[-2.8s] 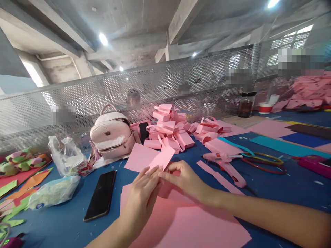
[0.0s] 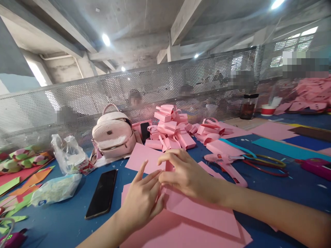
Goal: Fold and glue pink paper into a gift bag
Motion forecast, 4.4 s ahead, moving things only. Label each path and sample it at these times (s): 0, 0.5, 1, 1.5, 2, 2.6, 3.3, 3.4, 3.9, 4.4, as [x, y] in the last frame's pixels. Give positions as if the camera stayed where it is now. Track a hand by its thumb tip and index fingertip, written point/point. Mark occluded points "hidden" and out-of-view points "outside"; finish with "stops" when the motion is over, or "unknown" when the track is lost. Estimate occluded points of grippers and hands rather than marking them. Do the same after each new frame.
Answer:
creased pink paper sheet: [189, 201] [186, 198] [185, 194] [185, 195] [183, 196] [181, 197] [181, 200] [181, 201] [187, 205] [189, 199]
left hand: [162, 189]/[167, 191] [158, 185]/[170, 180] [154, 179]/[166, 175] [156, 182]/[166, 173] [158, 186]/[168, 180] [157, 187]/[161, 196] [157, 188]/[164, 193] [157, 189]/[162, 195] [159, 190]/[164, 191] [159, 184]/[166, 191]
right hand: [162, 180]/[165, 184] [160, 178]/[168, 175] [163, 179]/[163, 172] [159, 179]/[158, 183] [159, 179]/[159, 183] [160, 181]/[162, 183] [159, 182]/[163, 185] [159, 181]/[163, 186] [161, 178]/[162, 183] [165, 171]/[167, 175]

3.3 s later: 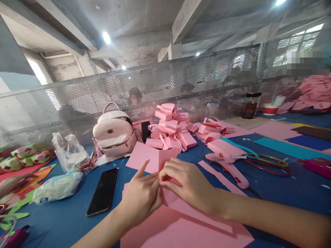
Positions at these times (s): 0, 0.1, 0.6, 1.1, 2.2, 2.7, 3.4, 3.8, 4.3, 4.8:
creased pink paper sheet: [182, 200] [182, 200] [188, 205] [190, 199] [191, 195] [190, 197] [187, 199] [186, 197] [176, 200] [170, 194]
left hand: [158, 187]/[165, 193] [157, 188]/[163, 194] [160, 189]/[165, 190] [160, 183]/[167, 190] [163, 187]/[170, 168] [160, 189]/[172, 175] [167, 210]/[167, 180] [168, 211]/[168, 179] [159, 181]/[159, 192] [146, 165]/[146, 172]
right hand: [160, 181]/[164, 184] [160, 181]/[164, 185] [162, 177]/[163, 182] [166, 170]/[168, 174] [168, 166]/[168, 170] [166, 171]/[169, 176] [166, 176]/[167, 181] [165, 173]/[167, 179] [163, 178]/[161, 183] [184, 152]/[173, 151]

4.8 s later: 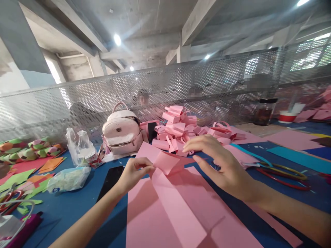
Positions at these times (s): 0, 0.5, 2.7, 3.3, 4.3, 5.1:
creased pink paper sheet: [178, 196] [181, 203] [161, 195] [160, 185] stops
left hand: [155, 166]/[154, 172] [158, 178]/[157, 184] [171, 206]/[176, 198] [176, 204]/[179, 190] [177, 205]/[178, 186] [175, 203]/[176, 186]
right hand: [196, 155]/[185, 153] [205, 168]/[196, 160] [186, 189]/[186, 191] [190, 189]/[191, 192] unknown

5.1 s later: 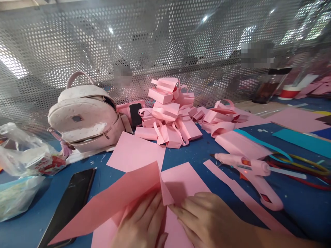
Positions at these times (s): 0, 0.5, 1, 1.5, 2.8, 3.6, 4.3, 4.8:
creased pink paper sheet: [140, 203] [140, 203] [139, 202] [143, 205] [140, 236] outside [167, 209] [165, 202]
left hand: [164, 230]/[165, 201] [160, 225]/[165, 202] [162, 227]/[165, 202] [166, 246]/[162, 225] outside [105, 199]/[113, 195] unknown
right hand: [184, 214]/[172, 214] [186, 213]/[172, 214] [184, 216]/[173, 217] [187, 223]/[174, 218] outside/[162, 227] unknown

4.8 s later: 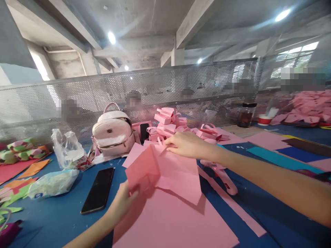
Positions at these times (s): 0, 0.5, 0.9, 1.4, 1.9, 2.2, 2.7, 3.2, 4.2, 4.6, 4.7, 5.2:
creased pink paper sheet: [163, 172] [166, 184] [157, 192] [157, 195] [158, 202] [160, 204] [159, 200] [158, 202] [160, 204] [158, 203] [158, 203] [158, 207]
left hand: [142, 188]/[145, 181] [135, 160]/[133, 163] [138, 161]/[135, 157] [143, 175]/[144, 169] [145, 178]/[145, 171] [146, 180]/[150, 176] [145, 176]/[146, 171] [147, 178]/[149, 175] [147, 179]/[150, 177] [147, 178]/[149, 175] [147, 177]/[150, 175] [149, 179]/[153, 179]
right hand: [172, 146]/[172, 152] [181, 163]/[182, 165] [171, 175]/[174, 177] [170, 180]/[176, 181] [167, 188]/[178, 192] [168, 193]/[178, 195] [170, 189]/[178, 188] [168, 193]/[178, 191] [171, 199]/[177, 201] [171, 194]/[182, 191] [172, 194]/[182, 191] [171, 193]/[175, 189]

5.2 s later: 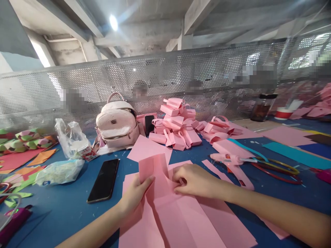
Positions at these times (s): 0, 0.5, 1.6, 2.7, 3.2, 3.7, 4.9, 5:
creased pink paper sheet: [168, 203] [166, 204] [157, 204] [150, 205] [149, 204] [157, 190] [163, 188] [163, 188]
left hand: [158, 174]/[161, 174] [158, 174]/[162, 172] [155, 177]/[153, 176] [145, 163]/[150, 158] unknown
right hand: [181, 189]/[188, 185] [175, 188]/[182, 188] [173, 183]/[178, 181] [199, 202]/[175, 197] [184, 195]/[176, 197] [187, 227]/[175, 209] [190, 225]/[178, 211] [189, 223]/[179, 211]

